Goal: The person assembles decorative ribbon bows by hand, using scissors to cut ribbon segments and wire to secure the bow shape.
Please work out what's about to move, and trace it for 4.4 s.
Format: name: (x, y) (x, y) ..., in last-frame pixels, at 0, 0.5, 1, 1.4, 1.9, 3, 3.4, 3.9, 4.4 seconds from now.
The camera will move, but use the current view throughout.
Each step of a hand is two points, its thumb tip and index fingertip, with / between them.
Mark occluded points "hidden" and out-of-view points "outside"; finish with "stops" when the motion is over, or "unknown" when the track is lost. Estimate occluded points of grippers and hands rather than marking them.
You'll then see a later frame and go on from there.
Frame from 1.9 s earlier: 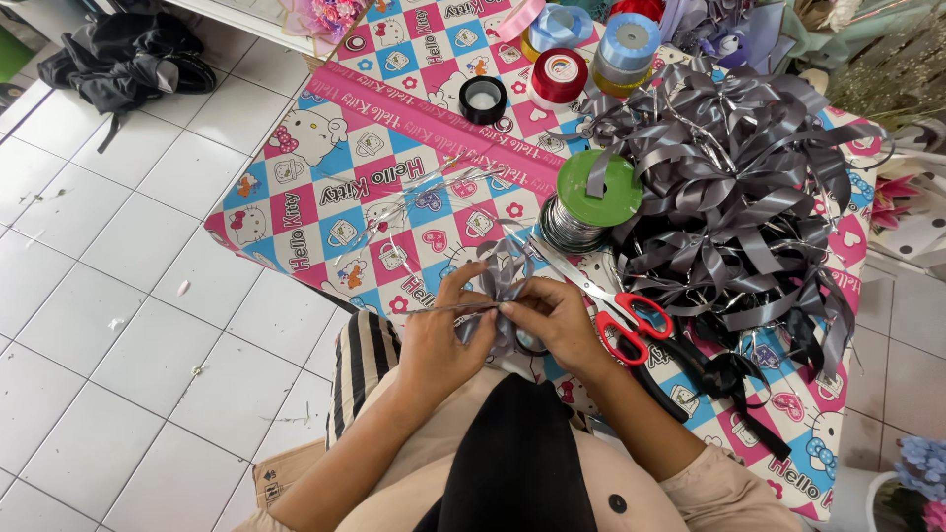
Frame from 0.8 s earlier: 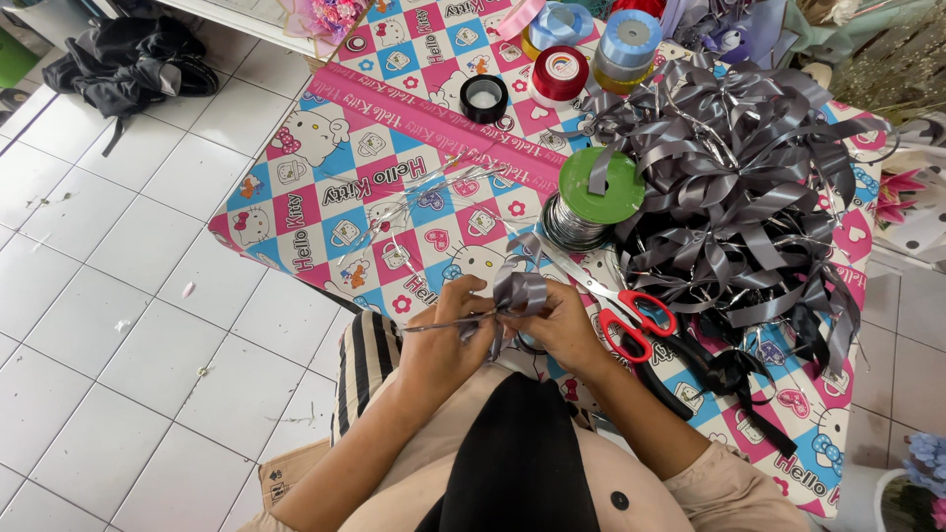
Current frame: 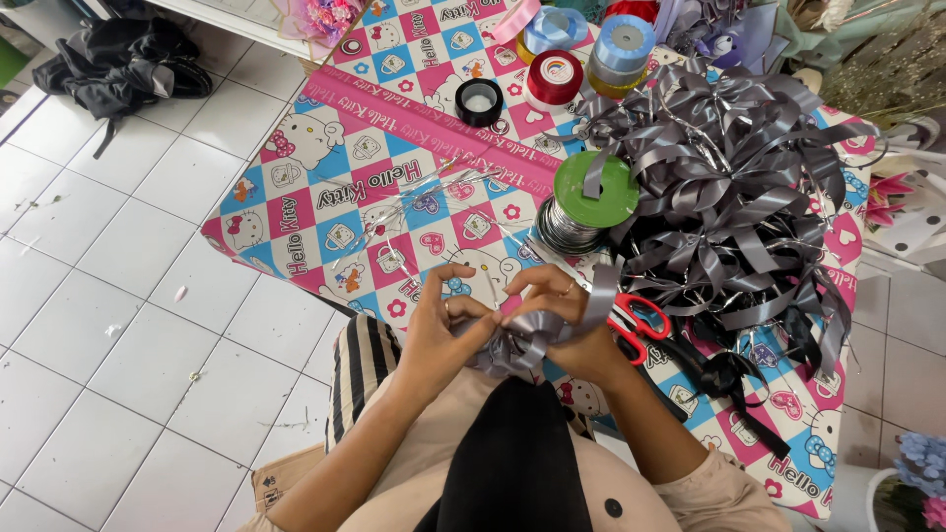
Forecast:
grey ribbon bow with wire tie: (525, 337) (542, 349) (539, 358) (540, 343) (519, 305) (733, 169) (719, 170) (631, 267) (631, 267)
grey satin ribbon looped into a bow: hidden hidden hidden hidden hidden (498, 323) (498, 323) (514, 318) (522, 323)
left hand: (497, 322)/(474, 277) (526, 345)/(540, 335) (538, 362)/(539, 342) (523, 349)/(536, 328) (507, 328)/(496, 274) (496, 355)/(499, 317) (496, 331)/(493, 326) (517, 341)/(519, 338) (481, 311)/(489, 300)
right hand: (507, 332)/(509, 323) (545, 347)/(553, 338) (548, 359)/(543, 348) (556, 351)/(551, 332) (540, 321)/(530, 315) (752, 163)/(773, 172) (714, 199)/(731, 155) (571, 304)/(542, 320) (539, 314)/(536, 299)

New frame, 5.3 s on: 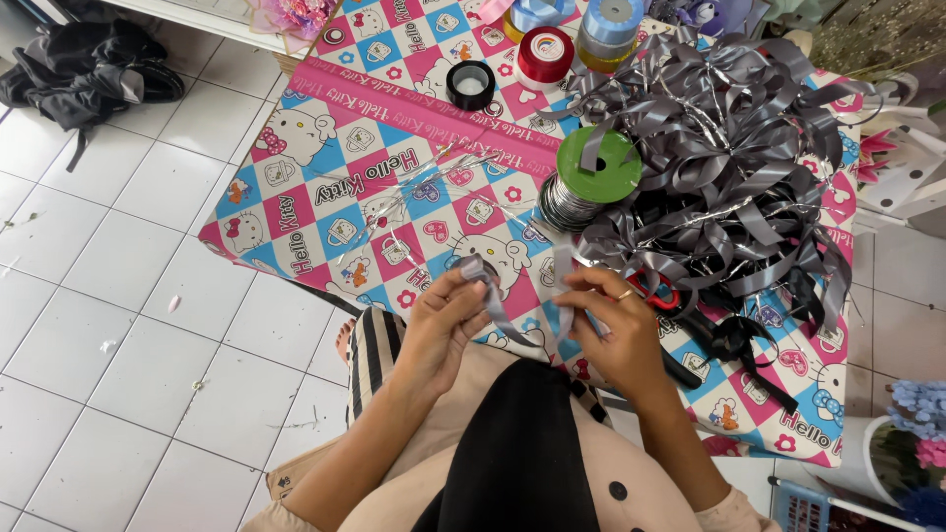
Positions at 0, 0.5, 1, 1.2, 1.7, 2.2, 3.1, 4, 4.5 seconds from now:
grey satin ribbon looped into a bow: (503, 307) (507, 316) (538, 327) (544, 318) (574, 293) (529, 269) (507, 279) (528, 266) (537, 271)
left hand: (478, 289)/(480, 272) (502, 293)/(497, 286) (551, 333)/(526, 289) (542, 335)/(520, 288) (539, 337)/(544, 321) (530, 272)/(524, 269) (516, 265)/(505, 255) (522, 272)/(509, 260) (526, 275)/(517, 262)
right hand: (571, 301)/(555, 303) (530, 332)/(515, 343) (534, 274)/(522, 266) (555, 241)/(550, 239) (619, 208)/(636, 194) (543, 262)/(547, 247) (521, 277)/(523, 265) (522, 271)/(522, 255) (530, 270)/(535, 254)

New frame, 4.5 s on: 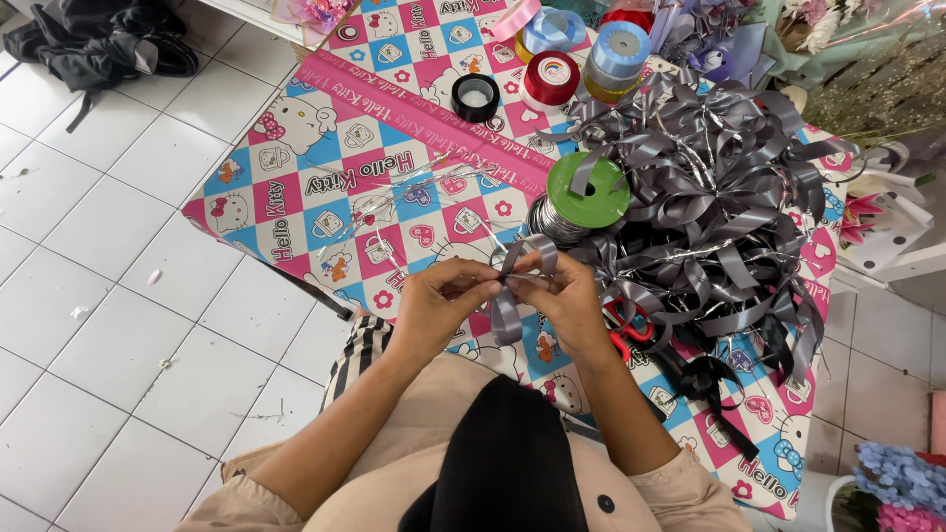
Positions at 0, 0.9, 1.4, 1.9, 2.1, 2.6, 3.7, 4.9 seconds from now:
grey satin ribbon looped into a bow: (513, 284) (518, 284) (392, 233) (286, 215) (270, 219) (291, 223) (472, 321) (508, 336)
left hand: (502, 286)/(495, 272) (498, 298)/(496, 282) (387, 233)/(380, 229) (290, 215)/(286, 214) (272, 221)/(267, 222) (289, 230)/(281, 233) (464, 321)/(457, 310) (484, 358)/(487, 323)
right hand: (509, 282)/(515, 267) (505, 291)/(522, 271) (504, 299)/(508, 252) (556, 264)/(561, 259) (578, 271)/(577, 281) (668, 344)/(639, 335) (507, 346)/(513, 314) (510, 325)/(509, 317)

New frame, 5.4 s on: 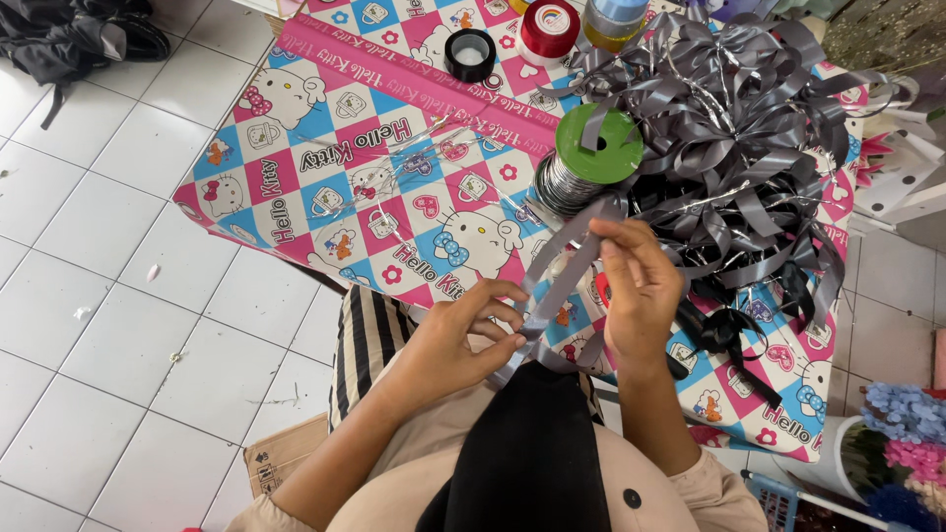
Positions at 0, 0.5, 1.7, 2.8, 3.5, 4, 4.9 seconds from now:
grey satin ribbon looped into a bow: (544, 307) (536, 299) (484, 291) (382, 242) (492, 303) (461, 310) (453, 315)
left hand: (515, 341)/(523, 294) (512, 331)/(505, 282) (479, 302)/(472, 277) (375, 248)/(372, 247) (475, 289)/(478, 282) (472, 296)/(467, 276) (472, 296)/(470, 273)
right hand: (609, 243)/(599, 225) (569, 258)/(568, 250) (497, 304)/(491, 289) (532, 302)/(526, 268) (529, 283)/(536, 280) (493, 286)/(484, 278) (486, 297)/(479, 277)

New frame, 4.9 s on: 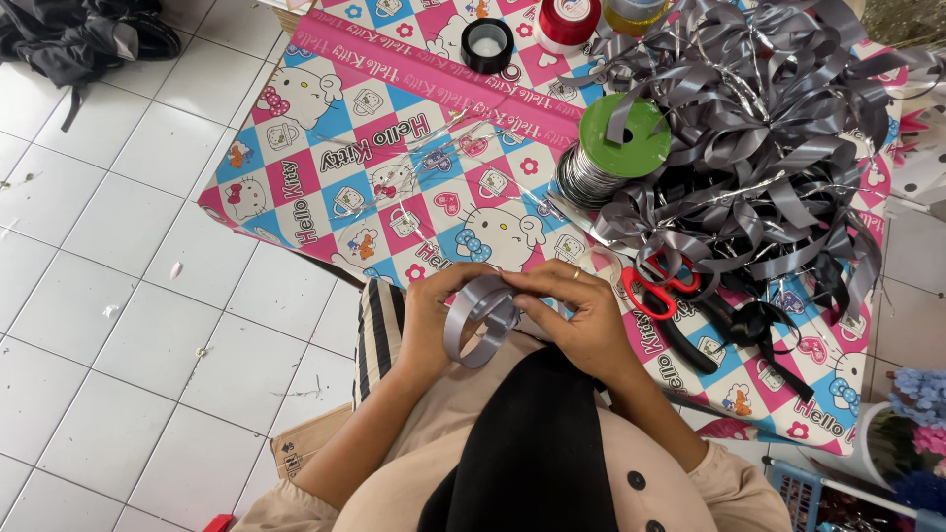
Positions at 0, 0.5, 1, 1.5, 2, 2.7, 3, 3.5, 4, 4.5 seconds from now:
grey satin ribbon looped into a bow: (482, 316) (485, 304) (533, 300) (529, 303) (531, 302) (430, 265) (404, 255) (508, 295) (523, 297) (529, 304)
left hand: (501, 296)/(498, 273) (467, 270)/(466, 261) (522, 308)/(523, 294) (524, 314)/(519, 298) (528, 311)/(521, 296) (441, 261)/(443, 257) (409, 255)/(413, 255) (503, 300)/(497, 285) (520, 300)/(514, 289) (531, 311)/(521, 301)
right hand: (515, 297)/(508, 277) (505, 351)/(502, 337) (538, 299)/(550, 287) (534, 307)/(556, 297) (537, 299)/(545, 285) (595, 291)/(594, 285) (670, 250)/(683, 240) (655, 251)/(661, 239) (616, 297)/(537, 277) (588, 328)/(530, 291)

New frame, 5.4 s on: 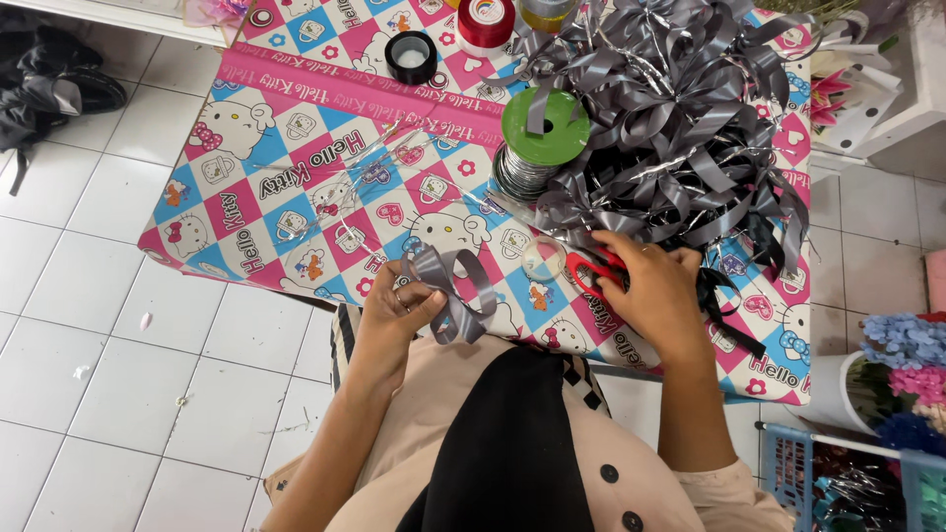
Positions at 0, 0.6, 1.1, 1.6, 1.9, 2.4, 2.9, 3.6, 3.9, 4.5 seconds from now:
grey satin ribbon looped into a bow: (449, 296) (439, 287) (420, 281) (459, 310) (456, 318) (466, 325) (462, 328) (420, 302) (398, 298) (399, 292)
red-handled scissors: (579, 254) (603, 269) (564, 311) (562, 311) (601, 267) (602, 258) (620, 271) (556, 245) (592, 253) (592, 253)
silver wire tie piece: hidden hidden hidden hidden hidden hidden hidden (460, 208) (426, 203) (451, 150)
left hand: (446, 295)/(424, 268) (435, 292)/(417, 262) (420, 293)/(392, 270) (451, 327)/(434, 303) (444, 324)/(423, 304) (455, 332)/(442, 313) (453, 340)/(431, 321) (421, 306)/(395, 293) (395, 300)/(368, 291) (396, 297)/(375, 289)
right hand: (604, 284)/(597, 239) (639, 315)/(626, 237) (612, 344)/(543, 324) (627, 310)/(546, 346) (689, 268)/(583, 303) (689, 252)/(580, 283) (703, 288)/(592, 291) (554, 245)/(554, 215) (427, 212)/(422, 208) (462, 172)/(452, 129)

